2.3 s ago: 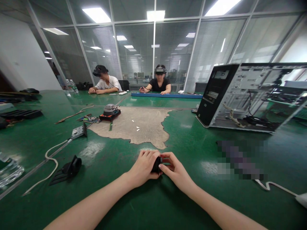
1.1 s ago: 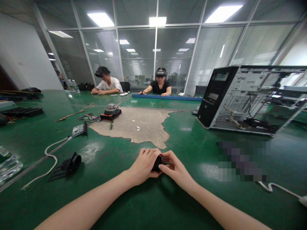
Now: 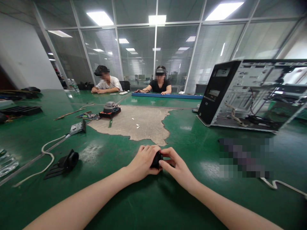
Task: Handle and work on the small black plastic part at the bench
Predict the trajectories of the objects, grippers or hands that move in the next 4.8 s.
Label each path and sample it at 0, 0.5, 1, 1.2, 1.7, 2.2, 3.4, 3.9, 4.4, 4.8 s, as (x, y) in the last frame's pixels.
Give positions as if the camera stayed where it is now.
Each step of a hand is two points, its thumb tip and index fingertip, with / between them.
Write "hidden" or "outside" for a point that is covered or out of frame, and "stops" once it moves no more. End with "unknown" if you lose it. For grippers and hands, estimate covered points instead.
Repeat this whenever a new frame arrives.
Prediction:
thin black plastic ring nut: (160, 159) (160, 159) (160, 160) (160, 159) (160, 160) (160, 159) (160, 159) (160, 160) (159, 160) (167, 158)
right hand: (161, 162)/(161, 156) (161, 161)/(162, 156) (162, 163)/(161, 156) (162, 162)/(161, 155) (159, 163)/(160, 157) (160, 162)/(161, 155) (161, 160)/(163, 156) (160, 160)/(162, 156) (161, 162)/(162, 158) (165, 154)/(168, 150)

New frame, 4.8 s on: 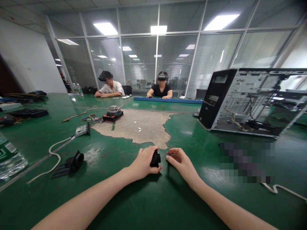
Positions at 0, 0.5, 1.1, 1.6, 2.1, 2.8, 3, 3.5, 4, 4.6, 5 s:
thin black plastic ring nut: (168, 160) (161, 162) stops
right hand: (167, 157)/(170, 153) (160, 165)/(161, 161) (160, 165)/(160, 159) (161, 163)/(159, 158) (161, 164)/(160, 159) (161, 163)/(159, 159) (161, 163)/(160, 159) (160, 166)/(160, 159) (161, 165)/(159, 159) (160, 165)/(160, 159) (161, 162)/(160, 157)

